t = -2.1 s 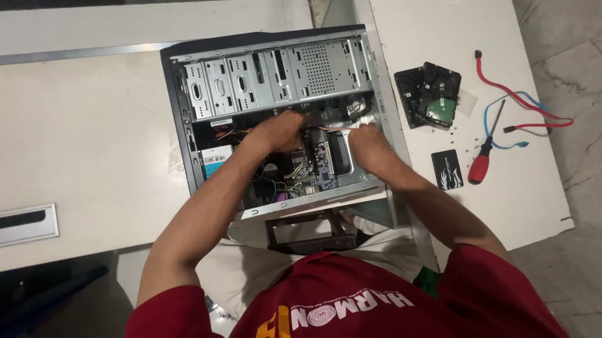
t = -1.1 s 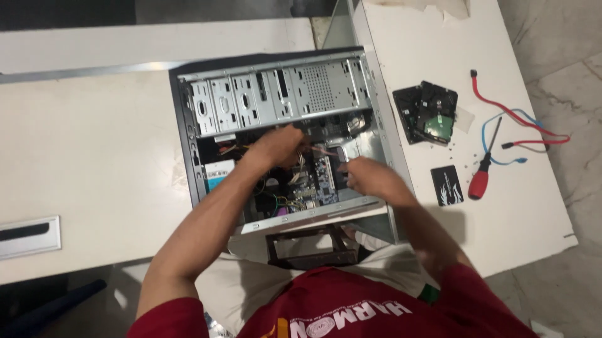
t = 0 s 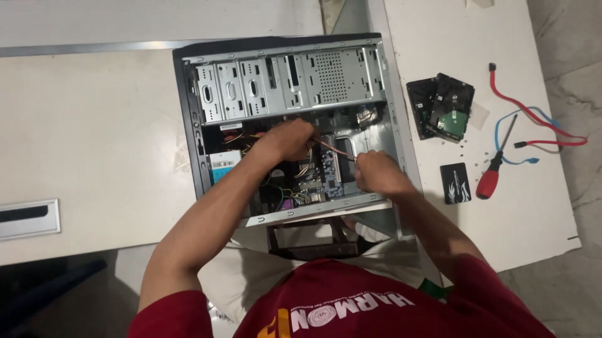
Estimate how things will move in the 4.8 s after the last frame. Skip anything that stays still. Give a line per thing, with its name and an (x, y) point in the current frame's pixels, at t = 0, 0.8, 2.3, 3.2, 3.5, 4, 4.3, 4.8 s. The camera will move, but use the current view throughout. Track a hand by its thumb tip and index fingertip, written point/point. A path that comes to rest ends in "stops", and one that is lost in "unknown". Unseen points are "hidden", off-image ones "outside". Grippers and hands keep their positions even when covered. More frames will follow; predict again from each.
left hand: (309, 148)/(309, 152) (310, 152)/(309, 152) (295, 151)/(309, 152) (315, 155)/(310, 153) (314, 155)/(311, 152) (300, 154)/(308, 152) stops

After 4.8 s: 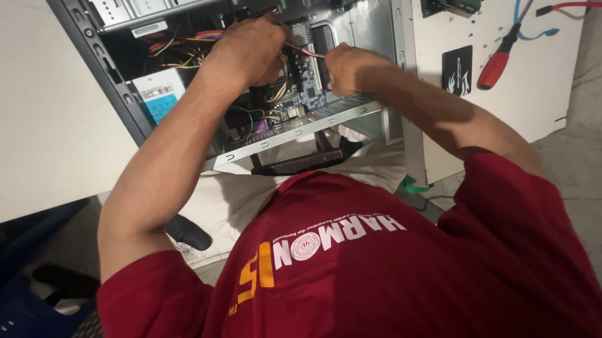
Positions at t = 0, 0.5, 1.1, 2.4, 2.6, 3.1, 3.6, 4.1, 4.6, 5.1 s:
left hand: (264, 57)/(285, 45) (261, 55)/(279, 47) (266, 56)/(277, 47) (276, 61)/(272, 53) (276, 71)/(274, 62) (275, 71)/(273, 59) (274, 70)/(271, 57) (277, 66)/(274, 51) (267, 62)/(267, 59) (264, 58)/(270, 50)
right hand: (334, 91)/(341, 86) (333, 92)/(337, 91) (331, 94)/(338, 94) (326, 97)/(334, 100) (327, 95)/(336, 100) (327, 95)/(329, 91) (328, 98)/(332, 94) (324, 98)/(326, 88) (325, 98)/(330, 88) (338, 95)/(338, 91)

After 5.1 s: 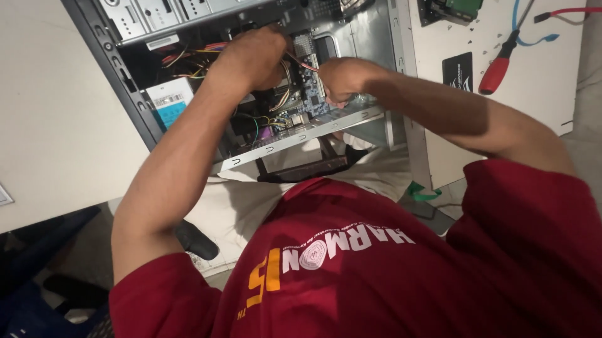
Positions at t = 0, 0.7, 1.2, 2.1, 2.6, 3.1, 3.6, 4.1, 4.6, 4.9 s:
thin red and white wire cable: (305, 65) (305, 64) (304, 65) (328, 80) stops
multicolored wire cable with black connector: (283, 98) (283, 96) (285, 95) (299, 67) (290, 32) outside outside (267, 10) (266, 14) (267, 26)
left hand: (267, 68)/(273, 61) (267, 69)/(273, 63) (267, 67)/(277, 61) (281, 42)/(293, 41) outside outside outside outside outside outside
right hand: (339, 102)/(339, 99) (340, 100)/(335, 95) (331, 104)/(336, 96) (310, 34)/(310, 48) unknown

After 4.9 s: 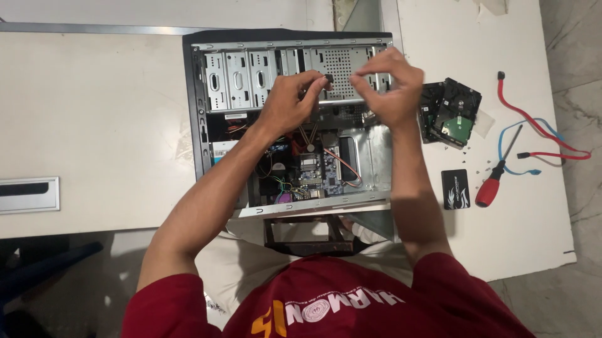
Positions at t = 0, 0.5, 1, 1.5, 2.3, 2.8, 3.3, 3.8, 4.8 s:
left hand: (325, 82)/(330, 89) (323, 80)/(331, 87) (321, 86)/(330, 76) (321, 81)/(330, 77) (323, 79)/(332, 84) (316, 76)/(317, 75) (317, 80)/(316, 82) (318, 80)/(316, 82) (324, 84)/(320, 87)
right hand: (353, 75)/(358, 73) (414, 87)/(406, 92) (327, 74)/(323, 65) (330, 76)/(329, 65) (327, 76)/(327, 68) (325, 82)/(326, 61) (318, 87)/(321, 78) (315, 90)/(318, 82) (316, 92)/(321, 83)

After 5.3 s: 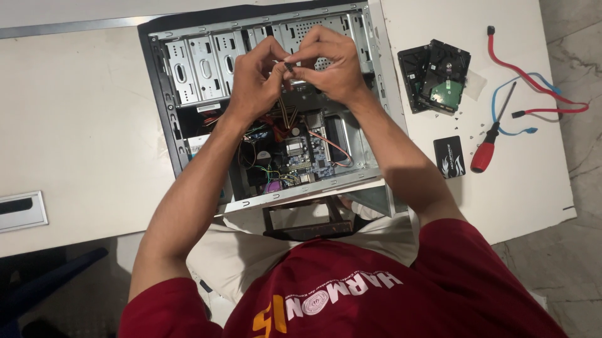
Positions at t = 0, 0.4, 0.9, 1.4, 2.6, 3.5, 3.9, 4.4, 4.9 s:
multicolored wire cable with black connector: (283, 108) (284, 108) (283, 107) (313, 81) (327, 137) (327, 137) (328, 137) (318, 138) (316, 137)
left hand: (290, 61)/(287, 67) (289, 62)/(288, 67) (301, 65)/(295, 65) (314, 91)/(315, 86) (311, 88)/(310, 97) stops
right hand: (285, 71)/(289, 59) (285, 69)/(289, 59) (292, 64)/(299, 51) (315, 50)/(319, 50) (335, 124)/(338, 122) (334, 126)/(334, 117) (335, 127)/(332, 118) (333, 131)/(326, 107) (334, 129)/(328, 114)

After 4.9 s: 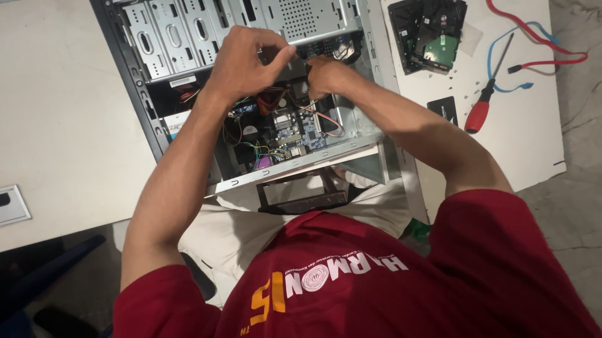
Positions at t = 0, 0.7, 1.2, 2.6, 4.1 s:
left hand: (294, 48)/(290, 60) (291, 48)/(290, 60) (294, 51)/(293, 58) (296, 86)/(299, 81) (282, 103)/(281, 92)
right hand: (321, 97)/(314, 81) (319, 101)/(314, 86) (316, 93)/(312, 83) (317, 108)/(322, 104) outside/(267, 0)

